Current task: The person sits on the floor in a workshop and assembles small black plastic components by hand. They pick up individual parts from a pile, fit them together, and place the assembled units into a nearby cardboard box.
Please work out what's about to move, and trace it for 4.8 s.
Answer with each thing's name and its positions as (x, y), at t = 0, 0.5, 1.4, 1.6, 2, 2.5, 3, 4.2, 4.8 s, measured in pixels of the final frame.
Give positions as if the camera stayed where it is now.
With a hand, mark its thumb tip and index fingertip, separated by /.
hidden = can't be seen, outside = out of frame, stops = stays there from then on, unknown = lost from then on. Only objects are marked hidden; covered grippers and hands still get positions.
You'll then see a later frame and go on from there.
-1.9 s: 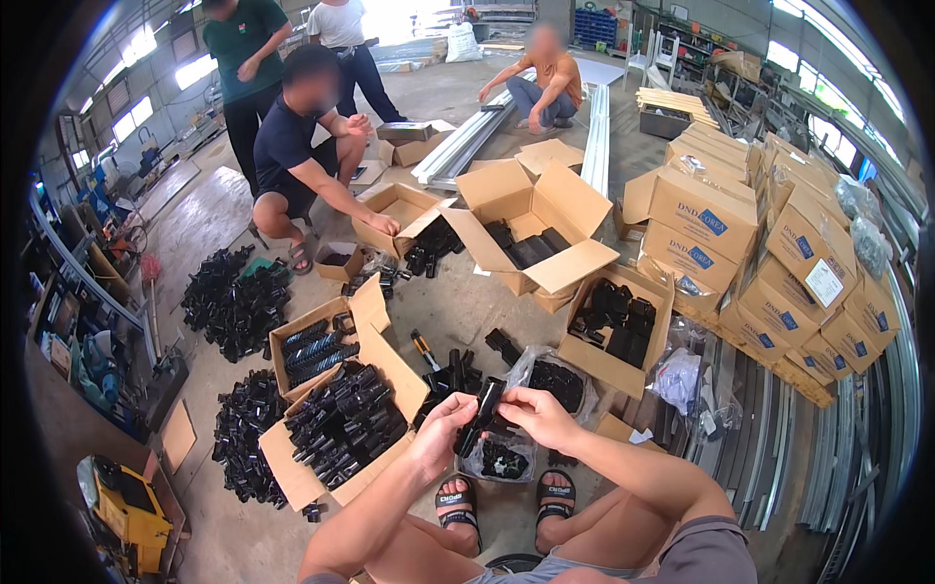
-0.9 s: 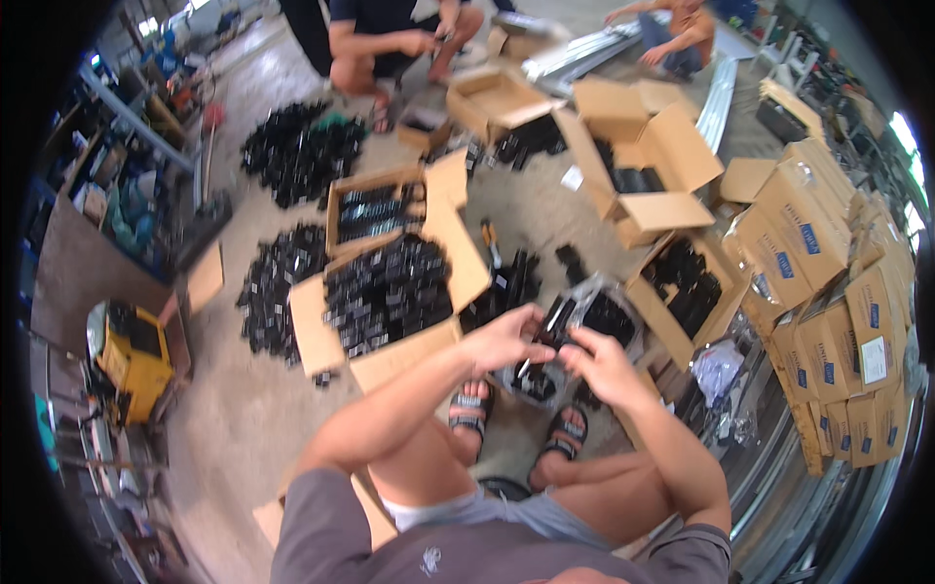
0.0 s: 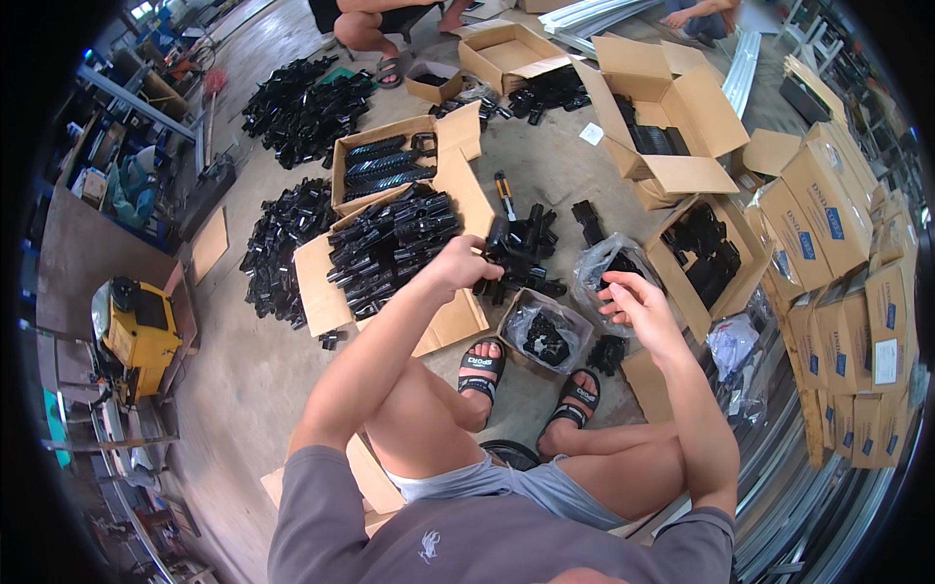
black plastic hinge assembly: hidden hidden hidden hidden hidden (612, 376) (653, 303) (631, 334) (599, 283)
left hand: (498, 271)/(489, 252) (520, 253)/(526, 224) (529, 402)/(560, 365) (522, 402)/(549, 366) (523, 400)/(551, 361) (530, 404)/(552, 369) (624, 340)/(620, 318) (610, 355)/(624, 365) (593, 311)/(599, 301)
right hand: (615, 286)/(605, 280) (646, 282)/(635, 277) (607, 353)/(621, 351) (602, 359)/(621, 355) (612, 375)/(622, 366) (606, 379)/(614, 378) (656, 301)/(663, 302) (648, 350)/(652, 304) (637, 290)/(632, 271)

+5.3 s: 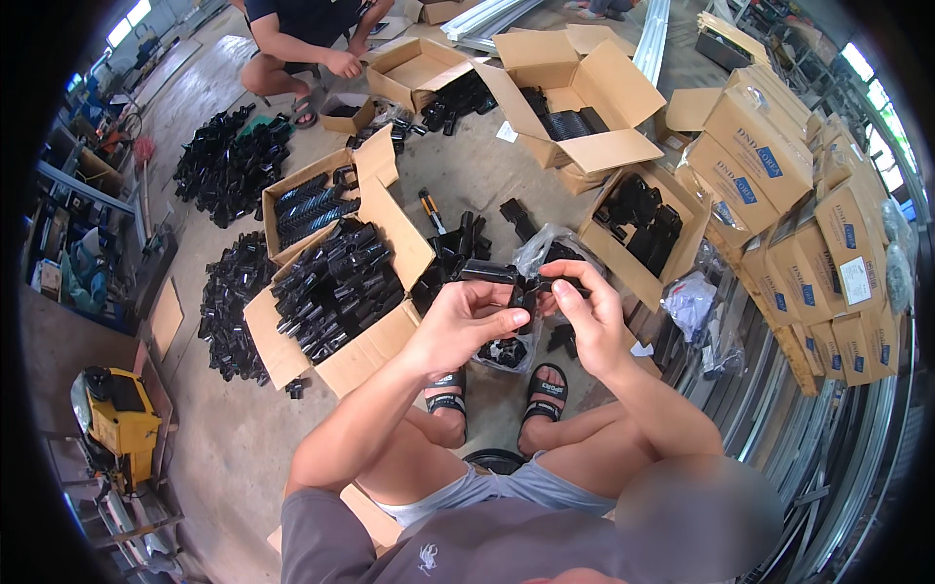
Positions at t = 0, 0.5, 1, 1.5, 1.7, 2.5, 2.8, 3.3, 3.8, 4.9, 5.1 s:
black plastic hinge assembly: (519, 285) (507, 287) (466, 280) (465, 266) (470, 272) (502, 287) (505, 289) (514, 279) (528, 284) (475, 221) (453, 220)
left hand: (526, 316)/(530, 298) (517, 320)/(519, 299) (453, 303)/(449, 281) (462, 288)/(453, 273) (466, 287)/(461, 267) (495, 306)/(490, 270) (499, 308)/(493, 273) (508, 299)/(496, 269) (516, 306)/(511, 284) (450, 235)/(459, 229) (430, 237)/(437, 225)
right hand: (561, 286)/(547, 269) (559, 280)/(538, 264) (584, 294)/(584, 295) (577, 291)/(573, 288) (548, 259)/(547, 250) (517, 296)/(513, 285) (520, 295)/(518, 284) (534, 292)/(523, 279) (541, 309)/(545, 281) (522, 321)/(530, 320) (498, 343)/(497, 338)

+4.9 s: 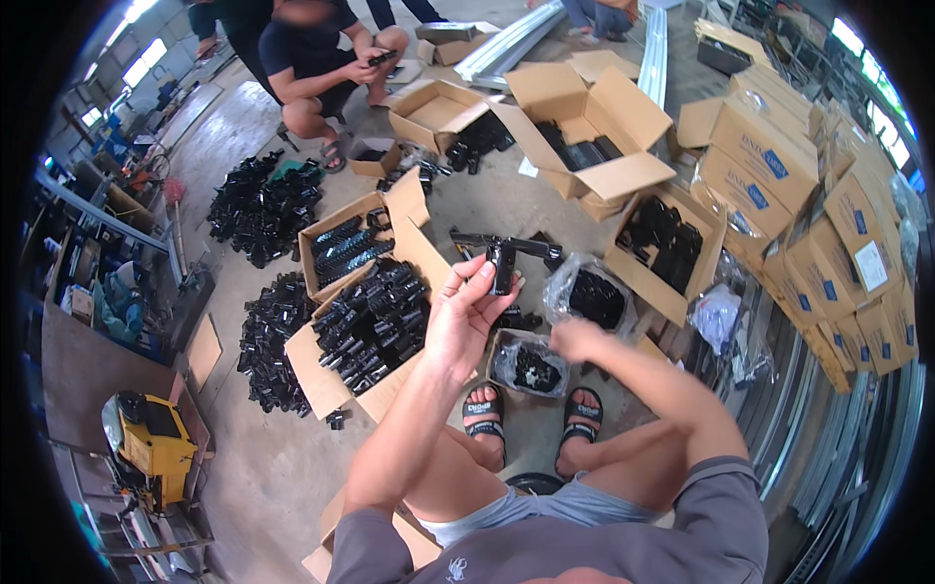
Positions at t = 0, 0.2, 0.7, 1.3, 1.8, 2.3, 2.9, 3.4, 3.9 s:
black plastic hinge assembly: (504, 254) (484, 254) (490, 250) (487, 244) (508, 263) (533, 272) (540, 274) stops
left hand: (482, 267)/(490, 262) (464, 270)/(470, 260) (475, 267)/(476, 255) (475, 261)/(473, 252) (493, 281)/(493, 270) (521, 293)/(511, 280) (536, 298)/(522, 285) (539, 299)/(526, 287) (542, 300)/(530, 289)
right hand: (555, 347)/(562, 346) (533, 371)/(532, 366) (543, 384)/(543, 378) (531, 341)/(538, 341) (549, 288)/(547, 275) (552, 287)/(551, 270) (559, 286)/(556, 275) (563, 283)/(557, 278) (567, 289)/(561, 279)

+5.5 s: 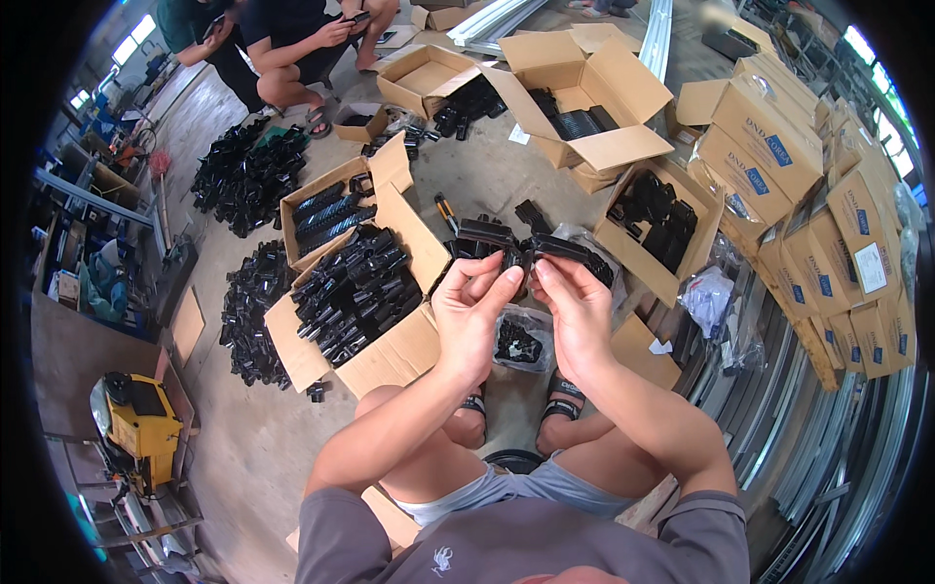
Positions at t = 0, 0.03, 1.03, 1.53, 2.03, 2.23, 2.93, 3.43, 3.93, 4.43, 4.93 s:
black plastic hinge assembly: (522, 251) (522, 252) (528, 250) (538, 254) stops
left hand: (513, 274)/(501, 262) (512, 274)/(500, 261) (519, 274)/(510, 264) (526, 275)/(516, 265) (526, 276)/(517, 266) (526, 275)/(517, 265) (528, 278)/(517, 268) (531, 280)/(521, 271) (530, 278)/(521, 265) stops

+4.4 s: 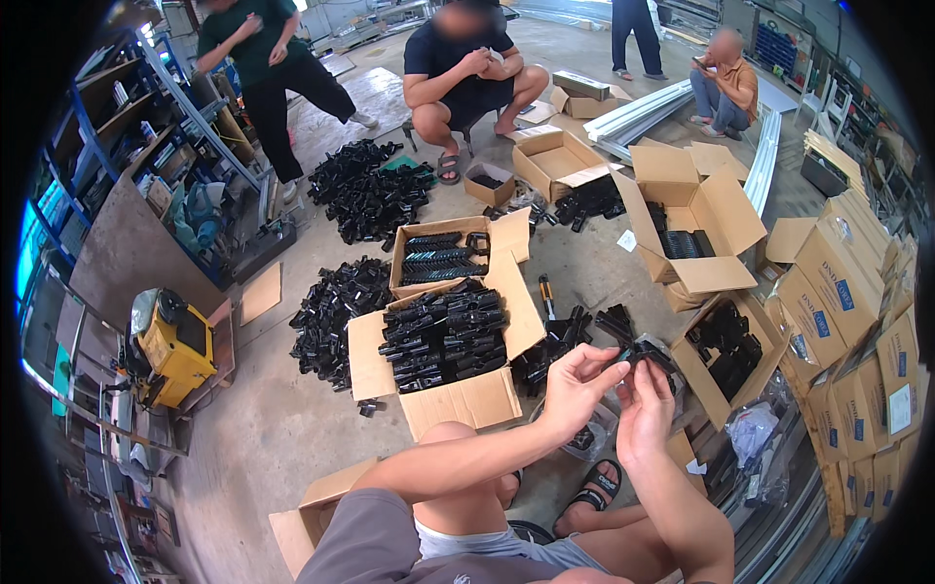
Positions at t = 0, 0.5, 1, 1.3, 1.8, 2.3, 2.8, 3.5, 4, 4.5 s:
black plastic hinge assembly: (634, 352) (632, 347) (650, 346) (634, 343) (625, 332) (544, 274) (525, 262) (628, 308) (630, 321) (644, 316)
left hand: (622, 368)/(616, 358) (622, 365)/(617, 354) (636, 365)/(632, 355) (624, 364)/(621, 350) (612, 345)/(607, 334) (543, 292)/(534, 286) (522, 284)/(515, 277) (619, 328)/(614, 313) (625, 338)/(616, 327) (643, 333)/(635, 317)
right hand: (647, 364)/(643, 359) (647, 363)/(642, 356) (659, 359)/(651, 352) (652, 358)/(645, 354) (646, 349)/(640, 344) (623, 298)/(596, 315) (629, 281)/(633, 263) (646, 316)/(665, 290) (645, 332)/(640, 329) (659, 333)/(656, 324)

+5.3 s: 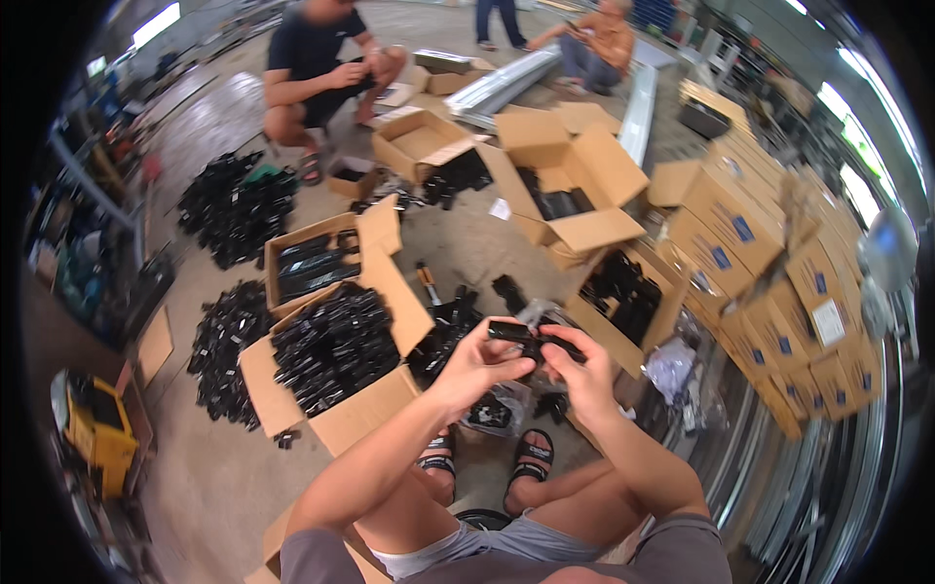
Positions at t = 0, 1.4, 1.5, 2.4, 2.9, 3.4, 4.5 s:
black plastic hinge assembly: (529, 342) (436, 302) (439, 298) (441, 317) (448, 302) (501, 348) (539, 396)
long flat black plastic part: hidden hidden hidden (509, 296) (495, 281) (515, 322) (533, 371)
left hand: (528, 366)/(521, 328) (446, 308)/(434, 278) (449, 309)/(439, 282) (453, 331)/(451, 311) (465, 311)/(463, 294) (498, 314)/(508, 304) (530, 387)/(533, 370)
right hand: (543, 349)/(542, 333) (542, 364)/(548, 367) (526, 345)/(532, 347) (516, 306)/(524, 300) (517, 291)/(509, 277) (550, 339)/(548, 322) (556, 372)/(552, 361)

